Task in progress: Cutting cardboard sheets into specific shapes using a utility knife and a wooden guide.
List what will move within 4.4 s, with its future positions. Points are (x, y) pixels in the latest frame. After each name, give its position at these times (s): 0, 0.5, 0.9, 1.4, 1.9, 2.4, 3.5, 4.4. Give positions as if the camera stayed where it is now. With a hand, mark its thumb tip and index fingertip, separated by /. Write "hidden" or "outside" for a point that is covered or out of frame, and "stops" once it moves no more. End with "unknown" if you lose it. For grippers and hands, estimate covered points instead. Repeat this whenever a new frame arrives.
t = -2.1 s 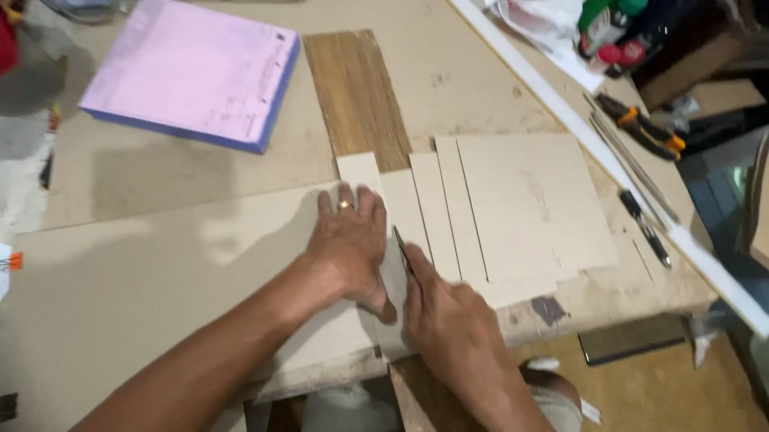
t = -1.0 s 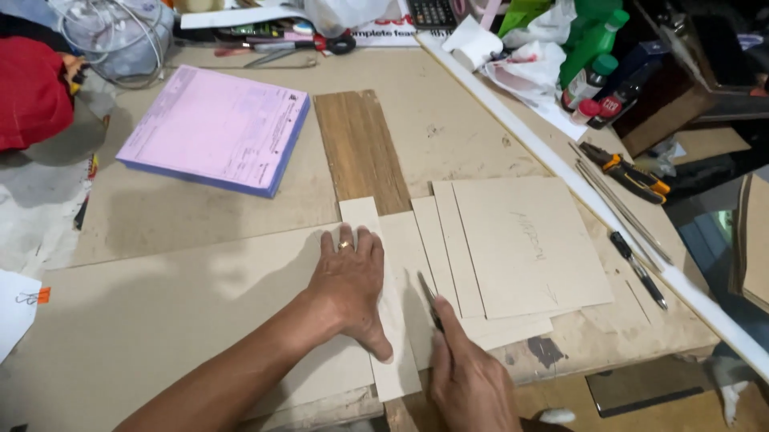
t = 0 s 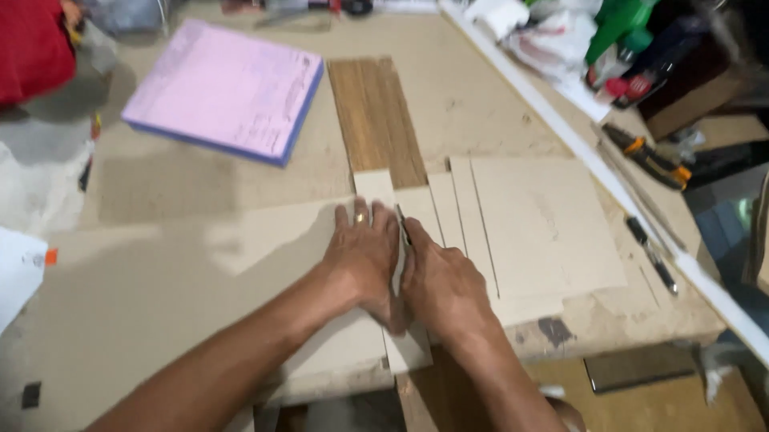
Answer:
utility knife: (405, 230) (437, 366) (447, 396) (452, 285) (403, 216) (397, 212) (455, 330) (402, 219)
right hand: (411, 252)/(408, 225) (440, 409)/(448, 359) (470, 395)/(459, 400) (458, 319)/(461, 276) (410, 243)/(411, 204) (402, 233)/(399, 205) (470, 377)/(471, 329) (405, 245)/(408, 208)

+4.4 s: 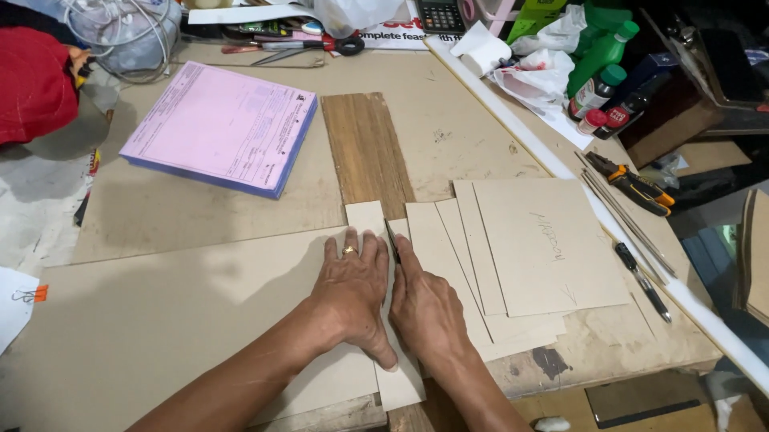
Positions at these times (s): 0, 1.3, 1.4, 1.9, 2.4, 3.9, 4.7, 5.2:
utility knife: (394, 245) (440, 417) (443, 416) (435, 268) (397, 226) (768, 364) outside outside
narrow cardboard guide strip: (387, 304) (394, 302) (395, 298) (394, 301) (388, 301) (404, 332) stops
cardboard template with handwriting: (549, 246) (549, 246) (549, 246) (549, 246) (549, 246) (549, 246) (516, 259) (516, 244)
stack of cut cardboard squares: (463, 262) (463, 262) (463, 262) (463, 262) (463, 262) (486, 290) (533, 343) (510, 149)
left hand: (392, 371)/(385, 241) (393, 369)/(381, 242) (395, 369)/(381, 243) (395, 370)/(384, 239) (395, 370)/(383, 239) (485, 351)/(433, 275) (520, 279)/(487, 259) (509, 310)/(492, 308)
right hand: (398, 271)/(401, 234) outside/(447, 421) outside/(452, 427) (422, 307)/(425, 263) (398, 267)/(400, 231) (637, 293)/(647, 295) (630, 296)/(625, 295) (645, 285)/(608, 269)

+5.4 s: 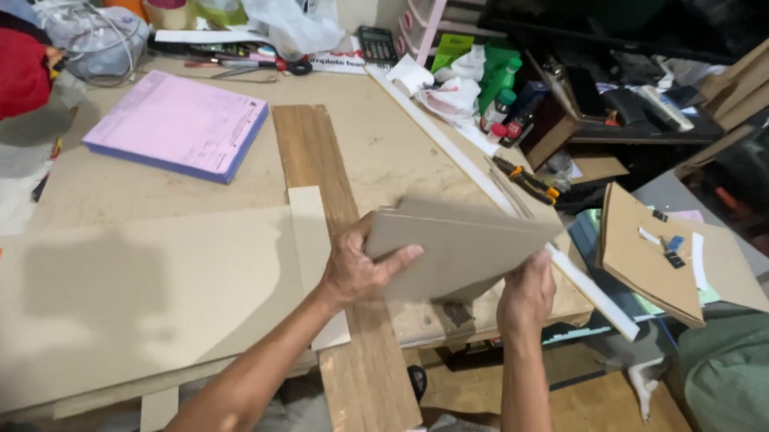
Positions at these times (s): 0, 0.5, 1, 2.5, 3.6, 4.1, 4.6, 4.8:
narrow cardboard guide strip: (314, 258) (314, 258) (314, 258) (314, 258) (314, 258) (303, 251) (129, 271) (95, 280)
cardboard template with handwriting: (447, 256) (450, 266) (449, 265) (440, 278) hidden (467, 257) (368, 262) (315, 259)
stack of cut cardboard squares: (454, 211) (459, 236) (458, 228) (454, 241) (427, 166) stops
left hand: (417, 255)/(400, 242) (416, 281)/(401, 241) (418, 271)/(411, 250) (418, 285)/(401, 244) (345, 169)/(333, 137) (324, 356)/(351, 329) (136, 341)/(150, 308) (99, 385)/(94, 335)
right hand: (542, 260)/(519, 250) (484, 299)/(504, 280) (481, 296)/(497, 284) (480, 312)/(494, 307) unknown

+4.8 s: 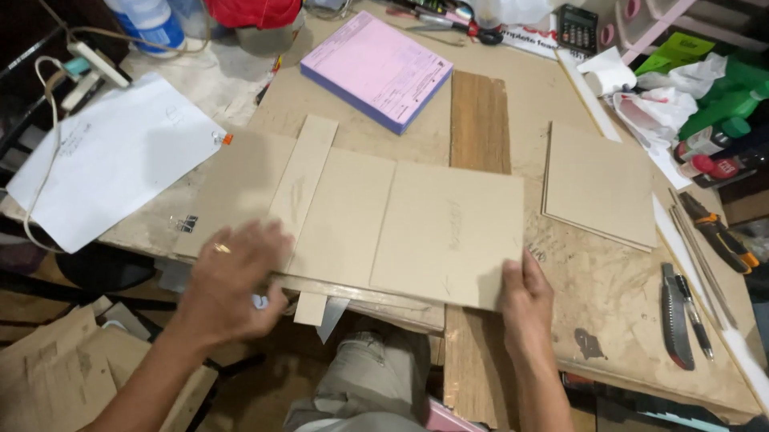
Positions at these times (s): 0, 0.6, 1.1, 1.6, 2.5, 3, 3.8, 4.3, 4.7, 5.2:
narrow cardboard guide strip: (300, 190) (300, 190) (291, 182) (390, 227) (404, 206) stops
long cardboard sheets with binder clips: (336, 222) (334, 213) (318, 212) (422, 249) (438, 230) (485, 252) (464, 236) (533, 228) (558, 226) (558, 226)
cardboard template with handwriting: (451, 235) (420, 226) (423, 221) (517, 265) (496, 255) (537, 271) (515, 256) (526, 261) (514, 262) (525, 260)
stack of cut cardboard squares: (600, 185) (600, 185) (600, 185) (600, 185) (600, 185) (600, 185) (600, 185) (600, 185) (612, 180) (613, 162)
left hand: (279, 277)/(290, 236) (227, 200)/(204, 178) (216, 184)/(206, 171) (306, 227)/(300, 206) (419, 316)/(436, 293) (449, 326)/(459, 311) (449, 368)/(469, 340) (454, 314)/(452, 302) (446, 306)/(442, 307) (459, 305)/(454, 296)
right hand: (513, 262)/(525, 250) (481, 248)/(494, 233) (471, 242)/(467, 227) (567, 290)/(559, 274) (557, 269)/(554, 255) (593, 293)/(604, 271) (582, 284)/(585, 267) (586, 344)/(587, 328) (619, 232)/(605, 220) (615, 221)/(608, 209)

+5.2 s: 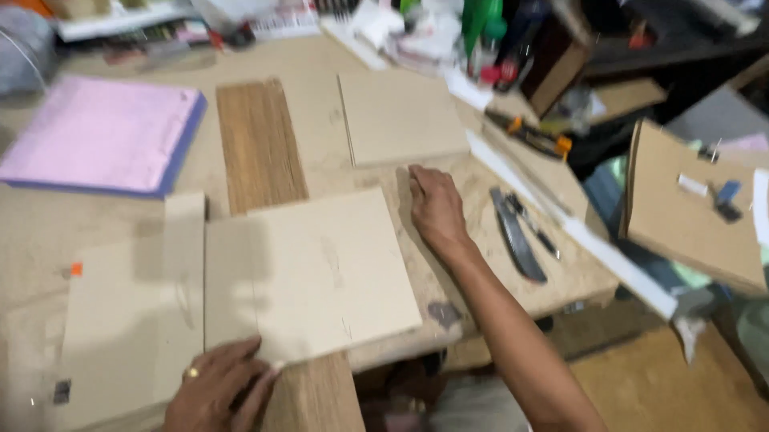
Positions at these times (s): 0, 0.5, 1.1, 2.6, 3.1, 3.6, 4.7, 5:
left hand: (273, 370)/(264, 364) (274, 381)/(269, 356) (270, 388)/(271, 364) (364, 212)/(362, 202) (396, 217)/(367, 202) (395, 214)/(376, 195) (377, 229)/(376, 202) (378, 229)/(374, 207)
right hand: (415, 183)/(407, 173) (416, 292)/(408, 279) (416, 338)/(414, 322) (427, 336)/(420, 316) (409, 340)/(408, 330) (430, 328)/(414, 322) (423, 328)/(416, 316) (423, 328)/(417, 316)

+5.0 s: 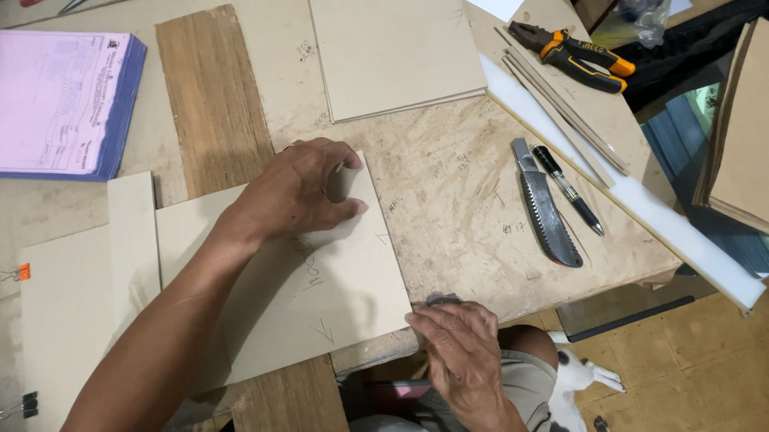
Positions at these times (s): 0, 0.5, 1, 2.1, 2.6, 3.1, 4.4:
left hand: (361, 208)/(355, 179) (347, 201)/(378, 182) (350, 197)/(376, 181) (351, 193)/(374, 180) (346, 196)/(377, 185) (346, 181)/(361, 149) (293, 171)/(296, 177)
right hand: (420, 330)/(411, 316) (422, 331)/(408, 321) (424, 332)/(429, 318) (418, 337)/(408, 327) (404, 333)/(406, 326) (409, 347)/(398, 328) (407, 335)/(408, 329)

